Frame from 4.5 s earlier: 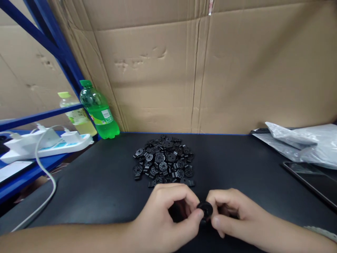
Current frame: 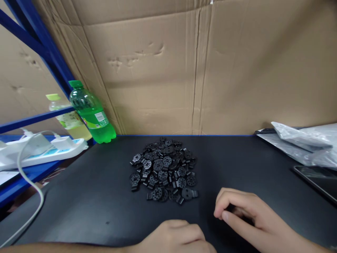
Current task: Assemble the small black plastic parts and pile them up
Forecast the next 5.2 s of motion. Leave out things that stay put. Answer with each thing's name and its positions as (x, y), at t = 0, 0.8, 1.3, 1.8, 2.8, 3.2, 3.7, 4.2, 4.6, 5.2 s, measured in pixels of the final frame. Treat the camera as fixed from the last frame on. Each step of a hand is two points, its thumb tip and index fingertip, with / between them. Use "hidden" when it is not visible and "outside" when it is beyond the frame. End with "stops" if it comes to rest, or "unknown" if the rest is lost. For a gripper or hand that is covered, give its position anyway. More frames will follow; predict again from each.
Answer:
small black plastic part: (189, 193) (189, 193) (189, 193) (199, 187) (215, 213) (217, 216) (223, 227) stops
right hand: (219, 210)/(220, 225) (218, 206)/(217, 220) (199, 200)/(194, 191) (202, 192)/(201, 190) (216, 219)/(213, 215) (217, 226)/(215, 218) (232, 245)/(218, 208) (228, 231)/(216, 207) (228, 234)/(208, 219) (219, 223)/(198, 218)

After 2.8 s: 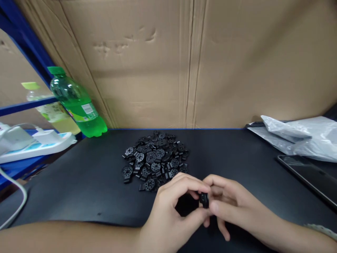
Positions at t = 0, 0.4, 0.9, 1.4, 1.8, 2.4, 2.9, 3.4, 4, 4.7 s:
small black plastic part: (204, 200) (205, 202) (211, 212) (211, 211) (211, 211) (212, 210) (211, 207) (213, 213) (219, 208) (215, 199)
left hand: (206, 209)/(213, 198) (211, 210)/(214, 199) (220, 221)/(226, 209) (219, 220)/(226, 206) (216, 219)/(225, 205) (210, 217)/(226, 206) (208, 212)/(222, 203) (209, 219)/(225, 211) (210, 218)/(223, 220) (198, 203)/(204, 206)
right hand: (204, 205)/(202, 202) (205, 211)/(204, 204) (218, 227)/(207, 196) (216, 215)/(205, 194) (215, 218)/(198, 206) (207, 208)/(189, 205) (211, 210)/(195, 208) (208, 211)/(193, 213) (219, 215)/(205, 215) (221, 200)/(208, 196)

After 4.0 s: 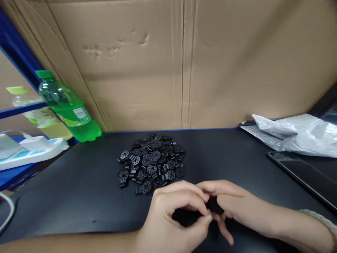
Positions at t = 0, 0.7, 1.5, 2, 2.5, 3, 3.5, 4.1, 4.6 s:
small black plastic part: (213, 206) (208, 198) (205, 162) (208, 148) stops
small black plastic part: (180, 172) (180, 172) (180, 172) (180, 172) (179, 172) (193, 197) (202, 208) (208, 217) (213, 223)
left hand: (205, 216)/(217, 218) (193, 202)/(199, 205) (200, 218)/(219, 227) outside (209, 243)/(224, 245) (200, 206)/(194, 194) (199, 210)/(214, 205) (209, 219)/(220, 212) (214, 230)/(225, 219)
right hand: (214, 213)/(201, 214) (215, 198)/(203, 195) (210, 161)/(206, 159) (211, 151)/(204, 145) (181, 178)/(177, 167) (195, 199)/(187, 193) (200, 218)/(198, 213) (208, 225)/(197, 222) (221, 230)/(208, 226)

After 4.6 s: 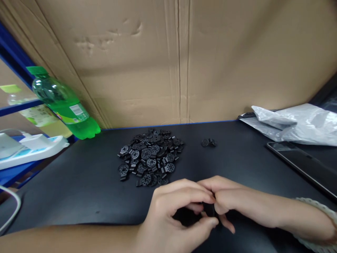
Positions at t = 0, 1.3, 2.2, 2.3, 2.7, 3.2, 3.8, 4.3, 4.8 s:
small black plastic part: (210, 209) (211, 188) (209, 145) stops
small black plastic part: (163, 181) (163, 181) (163, 181) (163, 181) (163, 181) (186, 178) (195, 177) (195, 185) (199, 198)
left hand: (211, 216)/(221, 205) (191, 193)/(206, 211) (199, 211)/(219, 219) (213, 225)/(230, 240) (227, 239)/(237, 249) (228, 247)/outside (193, 191)/(189, 167) (200, 194)/(203, 179) (201, 200)/(213, 192)
right hand: (218, 216)/(206, 213) (208, 194)/(196, 194) (214, 140)/(211, 138) (211, 145)/(207, 142) (187, 195)/(168, 186) (188, 191)/(189, 181) (195, 178)/(194, 175) (197, 190)/(193, 189) (201, 205)/(197, 203)

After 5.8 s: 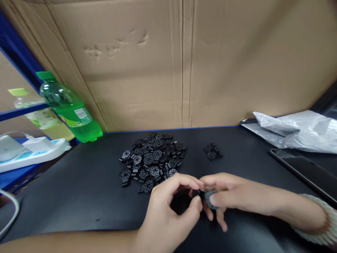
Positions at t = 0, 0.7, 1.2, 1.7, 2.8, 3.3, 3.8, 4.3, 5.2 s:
small black plastic part: (205, 197) (210, 194) (211, 202) (216, 144) (211, 150) stops
small black plastic part: (147, 187) (147, 187) (147, 187) (147, 187) hidden (138, 190) (171, 192) (202, 212) (203, 216)
left hand: (193, 198)/(201, 192) (190, 200)/(202, 213) (186, 196)/(202, 222) (194, 212)/(218, 212) (178, 195)/(185, 189) (146, 194)/(146, 185) (169, 201)/(176, 186) (198, 217)/(206, 204) (205, 227)/(199, 220)
right hand: (209, 206)/(199, 204) (208, 199)/(200, 193) (218, 213)/(209, 207) (220, 144)/(218, 140) (216, 159)/(208, 164) (201, 193)/(200, 207) (194, 201)/(184, 188) (196, 204)/(186, 213) (205, 225)/(201, 220)

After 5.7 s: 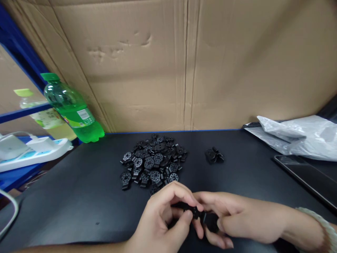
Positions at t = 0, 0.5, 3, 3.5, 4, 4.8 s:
small black plastic part: (203, 216) (202, 214) (207, 142) (211, 139) (212, 141) (212, 147)
right hand: (225, 238)/(192, 220) (209, 226)/(188, 206) (203, 139)/(201, 137) (206, 137)/(204, 136) (209, 139)/(211, 141) (213, 142)/(207, 147)

